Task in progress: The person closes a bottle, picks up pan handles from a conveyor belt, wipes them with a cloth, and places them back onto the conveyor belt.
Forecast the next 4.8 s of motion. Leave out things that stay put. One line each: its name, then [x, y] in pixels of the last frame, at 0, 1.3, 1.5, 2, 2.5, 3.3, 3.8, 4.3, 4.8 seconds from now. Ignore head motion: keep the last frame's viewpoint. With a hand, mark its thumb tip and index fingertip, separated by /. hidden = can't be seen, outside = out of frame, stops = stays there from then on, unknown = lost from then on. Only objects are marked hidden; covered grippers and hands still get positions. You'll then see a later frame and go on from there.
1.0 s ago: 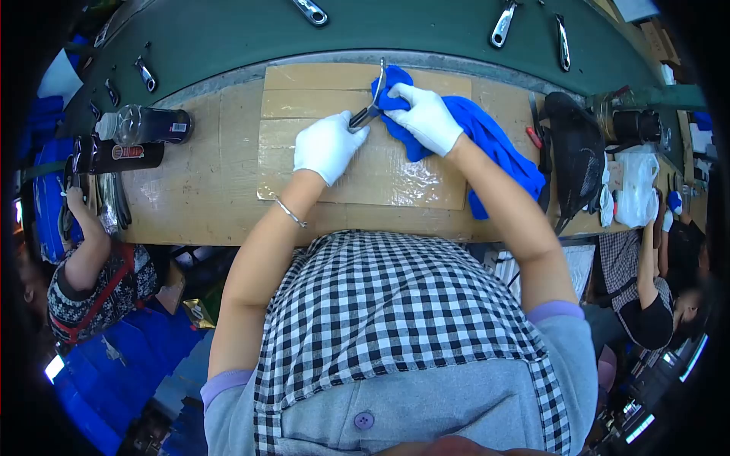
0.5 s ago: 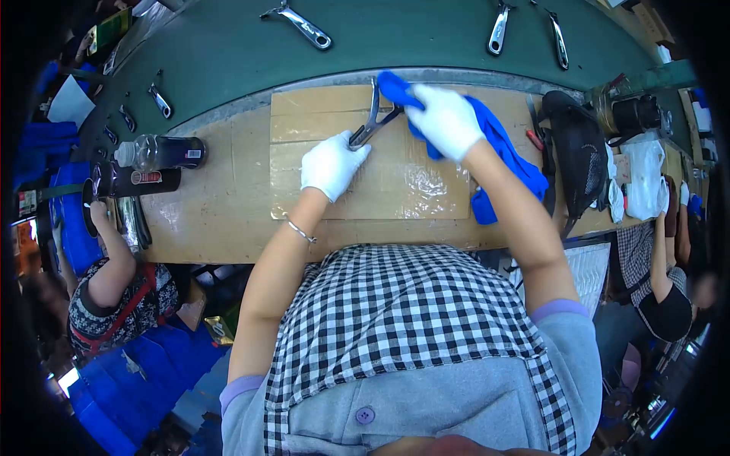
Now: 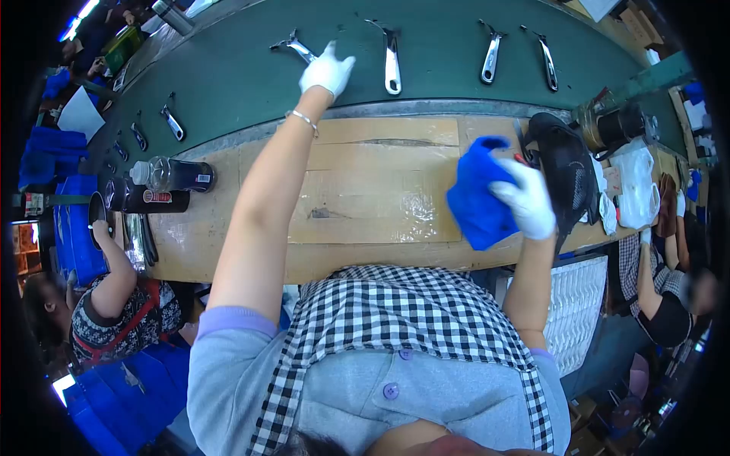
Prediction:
blue cloth: [479, 196] [454, 168] [462, 154] [469, 178] [476, 177] [488, 174] [478, 179] [458, 173] [474, 179]
chrome and black forked pan handle: [306, 54] [373, 190] [375, 178] [369, 195] [371, 192] [370, 189] [341, 199] [337, 199] [339, 181]
left hand: [355, 58]/[331, 44] [379, 211]/[367, 189] [380, 209]/[365, 178] [378, 151]/[371, 156] [378, 157]/[369, 155] [368, 143]/[356, 146] [351, 187]/[362, 183] [352, 187]/[362, 195] [343, 193]/[331, 192]
right hand: [484, 178]/[480, 166] [356, 136]/[363, 136] [361, 111]/[374, 109] [390, 145]/[401, 142] [395, 137]/[404, 133] [416, 125]/[430, 129] [413, 185]/[404, 170] [351, 157]/[346, 147] [391, 151]/[396, 149]

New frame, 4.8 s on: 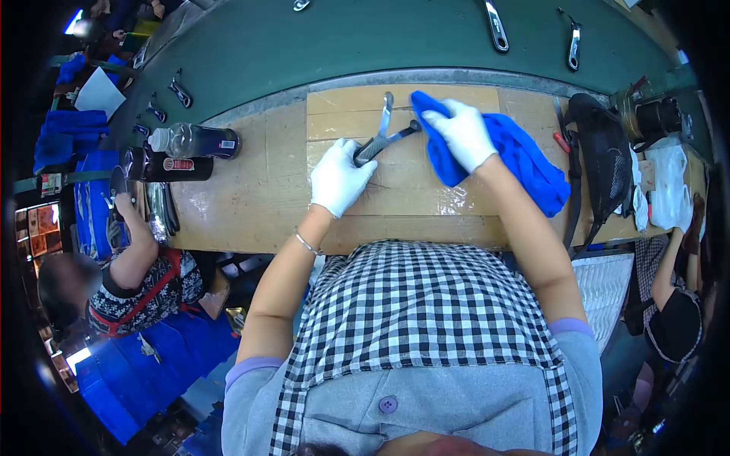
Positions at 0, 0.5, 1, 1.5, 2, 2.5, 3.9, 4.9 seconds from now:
blue cloth: [513, 154] [509, 139] [493, 159] [504, 145] [509, 162] [507, 166] [545, 166] [543, 166]
chrome and black forked pan handle: [371, 148] [378, 155] [372, 149] [371, 152] [385, 155] [385, 154] [442, 15] [442, 15]
left hand: [375, 161]/[362, 159] [381, 166]/[367, 164] [371, 161]/[364, 154] [373, 160]/[367, 155] [389, 169]/[376, 162] [393, 169]/[377, 166] [341, 140]/[332, 121] [340, 141]/[336, 131]
right hand: [427, 117]/[432, 117] [426, 102]/[423, 96] [436, 88]/[439, 75] [399, 139]/[399, 130] [406, 137]/[415, 127] [401, 142]/[414, 140] [482, 124]/[490, 121] [483, 120]/[490, 113]

